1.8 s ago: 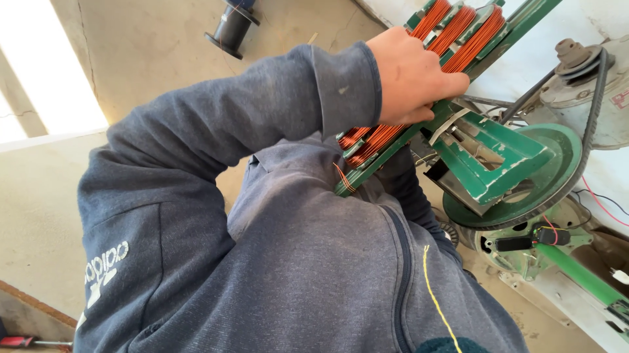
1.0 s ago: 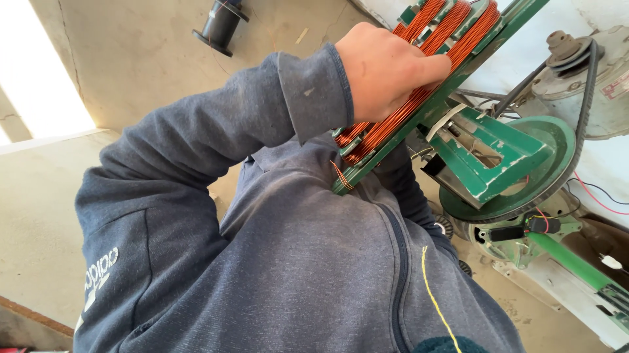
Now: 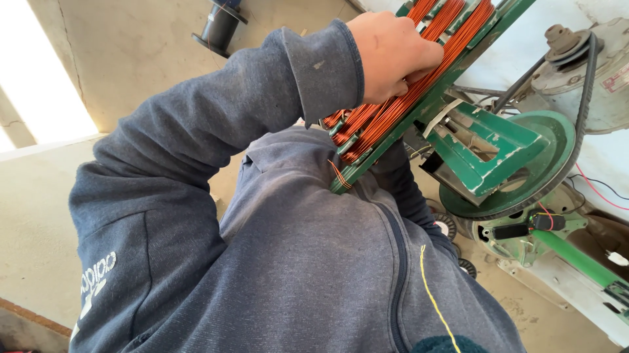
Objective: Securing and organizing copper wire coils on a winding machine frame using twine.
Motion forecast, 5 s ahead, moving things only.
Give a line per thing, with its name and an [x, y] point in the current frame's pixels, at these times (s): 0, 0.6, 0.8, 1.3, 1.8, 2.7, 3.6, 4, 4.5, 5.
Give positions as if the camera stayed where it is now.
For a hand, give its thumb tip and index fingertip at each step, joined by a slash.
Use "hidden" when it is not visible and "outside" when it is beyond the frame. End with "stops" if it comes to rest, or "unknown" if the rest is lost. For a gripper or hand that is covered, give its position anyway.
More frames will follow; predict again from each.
short piece of pale yellow twine: hidden hidden hidden hidden hidden hidden hidden hidden [389, 110] [400, 99]
left hand: [404, 82]/[418, 67] [398, 88]/[409, 79] [396, 89]/[412, 79] [396, 121]/[412, 101] [396, 122]/[398, 111] [401, 135]/[411, 115] [400, 138]/[403, 118] [401, 139]/[400, 116] [387, 112]/[386, 102] [392, 91]/[390, 84]
right hand: [437, 176]/[422, 159] [434, 172]/[419, 158] [434, 170]/[419, 156] [427, 173]/[412, 160] [422, 177]/[408, 165] [414, 175]/[400, 164] [383, 107]/[370, 98] [386, 107]/[373, 99] [483, 276]/[459, 243] [405, 125]/[401, 87]

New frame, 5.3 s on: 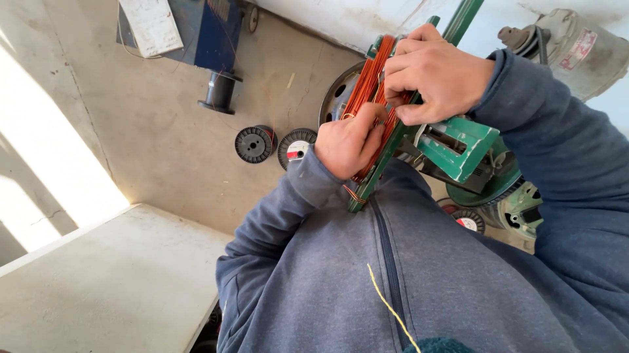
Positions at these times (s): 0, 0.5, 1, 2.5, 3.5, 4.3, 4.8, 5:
short piece of pale yellow twine: [386, 110] [372, 131] [390, 118] hidden hidden hidden hidden hidden
short piece of pale yellow twine: hidden hidden hidden hidden hidden hidden [339, 81] [352, 82]
left hand: [380, 123]/[377, 111] [346, 145]/[343, 141] [390, 134]/[387, 130] [332, 87]/[356, 91] [357, 255]/[406, 252] [362, 110]/[361, 107] [328, 78]/[324, 76] [338, 77]/[327, 74]
right hand: [403, 112]/[406, 103] [413, 120]/[409, 110] [424, 115]/[418, 103] [386, 179]/[377, 177] [365, 146]/[358, 140] [382, 134]/[371, 133] [386, 153]/[377, 145] [392, 142]/[383, 137]

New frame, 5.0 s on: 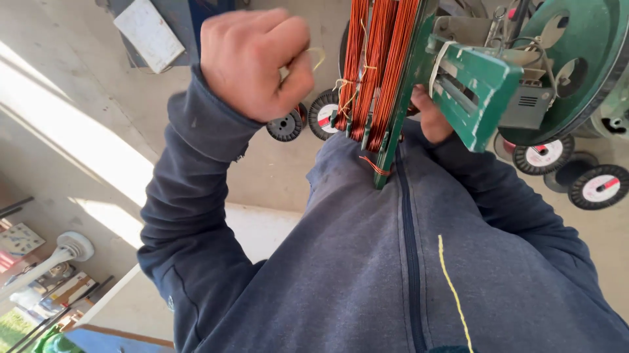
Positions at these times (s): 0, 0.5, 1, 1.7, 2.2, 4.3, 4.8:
short piece of pale yellow twine: [314, 54] [341, 50] [368, 46] [376, 100] [395, 91] [385, 91] [362, 85]
left hand: [296, 53]/[280, 56] [354, 51]/[337, 41] [347, 57]/[330, 53] [388, 120]/[372, 118] [372, 107]/[383, 88] [367, 88]/[369, 80] [362, 92]/[361, 84]
right hand: [413, 89]/[402, 86] [396, 77]/[370, 77] [389, 73]/[364, 72] [415, 108]/[393, 106] [411, 114]/[391, 112] [551, 28]/[510, 28] [374, 86]/[355, 101]

